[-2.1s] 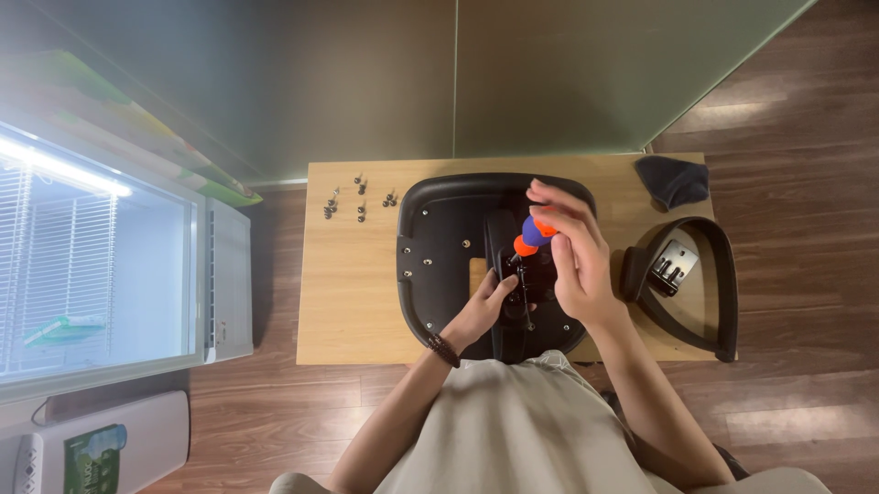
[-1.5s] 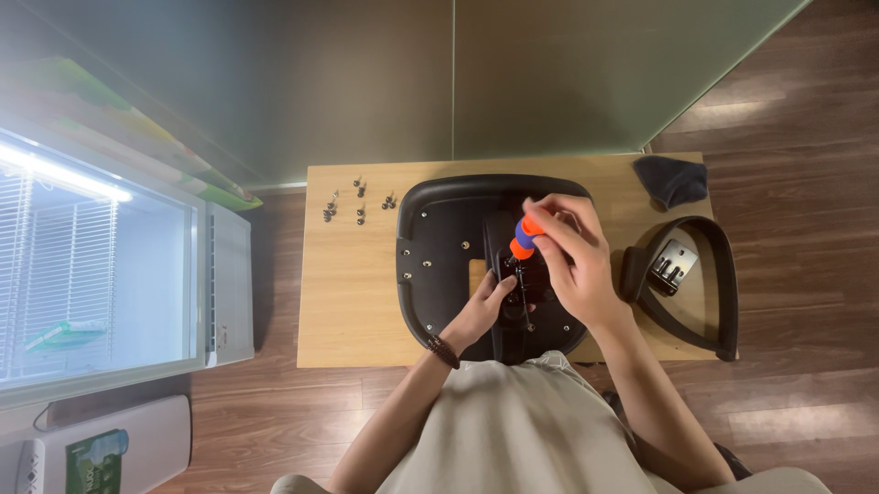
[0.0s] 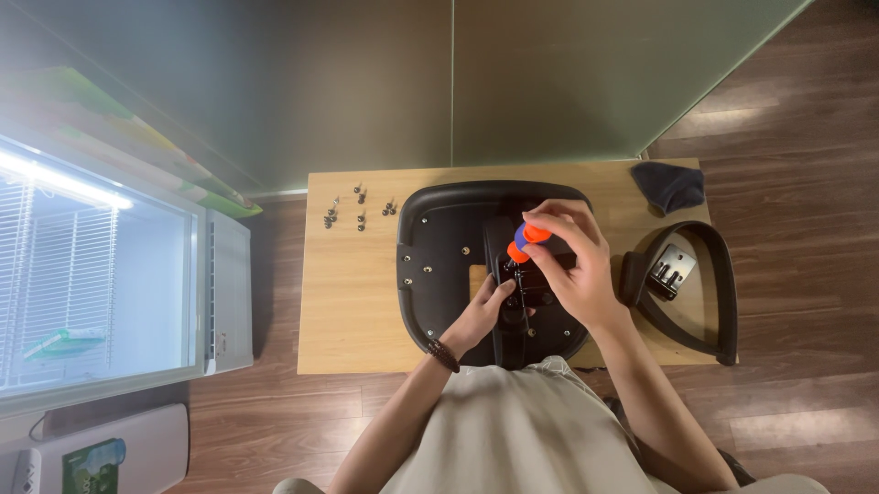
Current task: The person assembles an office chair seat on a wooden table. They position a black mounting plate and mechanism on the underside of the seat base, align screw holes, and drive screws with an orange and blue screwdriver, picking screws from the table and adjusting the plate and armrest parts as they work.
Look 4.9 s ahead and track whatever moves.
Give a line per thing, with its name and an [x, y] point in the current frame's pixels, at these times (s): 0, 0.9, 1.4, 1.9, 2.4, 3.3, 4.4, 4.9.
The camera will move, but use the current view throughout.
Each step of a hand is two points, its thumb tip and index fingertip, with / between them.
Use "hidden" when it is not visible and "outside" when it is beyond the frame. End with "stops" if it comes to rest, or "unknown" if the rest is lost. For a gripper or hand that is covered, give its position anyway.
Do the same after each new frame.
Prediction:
right hand: [531, 243]/[528, 215] [545, 239]/[540, 197] [548, 238]/[544, 199] [542, 234]/[530, 202] [551, 226]/[537, 200] [537, 235]/[532, 207] [533, 233]/[535, 203] [547, 227]/[538, 196]

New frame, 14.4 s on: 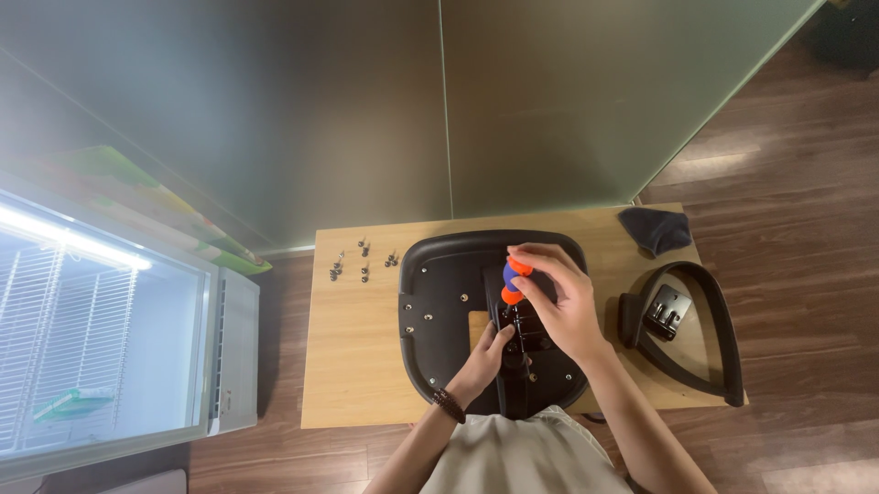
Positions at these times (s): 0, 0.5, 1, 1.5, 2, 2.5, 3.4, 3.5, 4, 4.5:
orange and blue screwdriver: [514, 285] [515, 281] [512, 284] [514, 287] [520, 290] [527, 309] [533, 321] [543, 332] [536, 319] [531, 319]
right hand: [517, 280]/[511, 255] [527, 277]/[517, 248] [515, 282]/[509, 255] [519, 283]/[514, 258] [522, 296]/[523, 270] [531, 309]/[532, 280] [542, 339]/[547, 308] [545, 339]/[554, 305] [525, 330]/[541, 295] [532, 324]/[534, 295]

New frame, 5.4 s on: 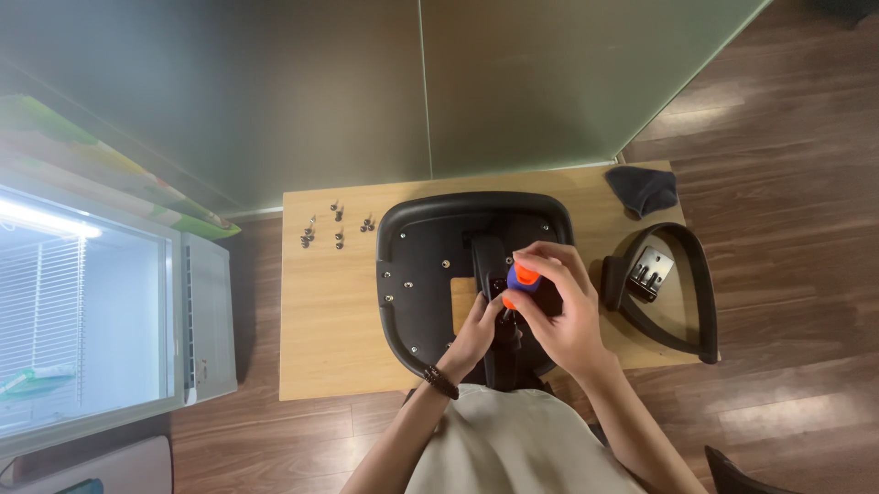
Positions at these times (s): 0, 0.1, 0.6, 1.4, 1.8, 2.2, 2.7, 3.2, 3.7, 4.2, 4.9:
right hand: [511, 288]/[521, 256] [520, 290]/[519, 250] [516, 292]/[519, 262] [517, 281]/[537, 247] [518, 290]/[530, 257] [513, 292]/[528, 254] [526, 285]/[534, 254] [520, 289]/[512, 252] [516, 281]/[517, 236] [531, 288]/[532, 246] [526, 287]/[549, 257]

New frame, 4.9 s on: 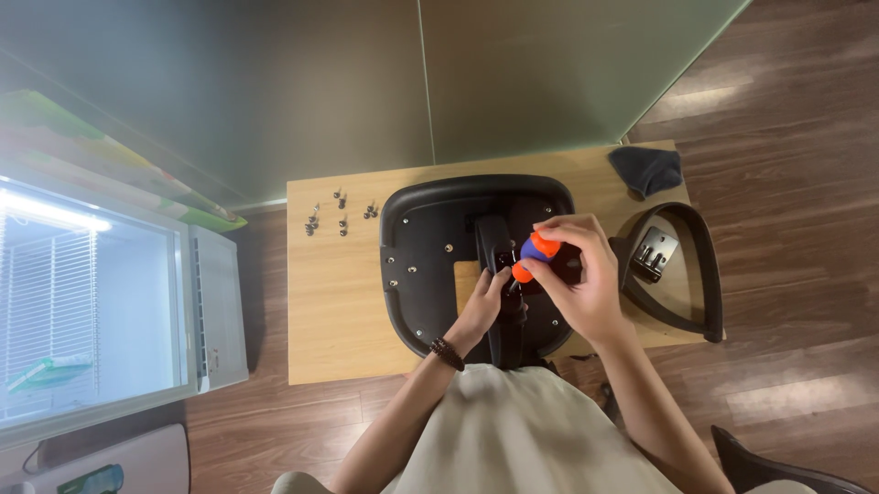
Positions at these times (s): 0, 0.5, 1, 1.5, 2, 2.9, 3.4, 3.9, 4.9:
right hand: [525, 262]/[546, 231] [521, 263]/[528, 220] [506, 270]/[524, 239] [511, 275]/[522, 236] [520, 267]/[531, 230] [532, 261]/[524, 221] [518, 261]/[520, 235] [517, 265]/[518, 231] [524, 262]/[521, 225]

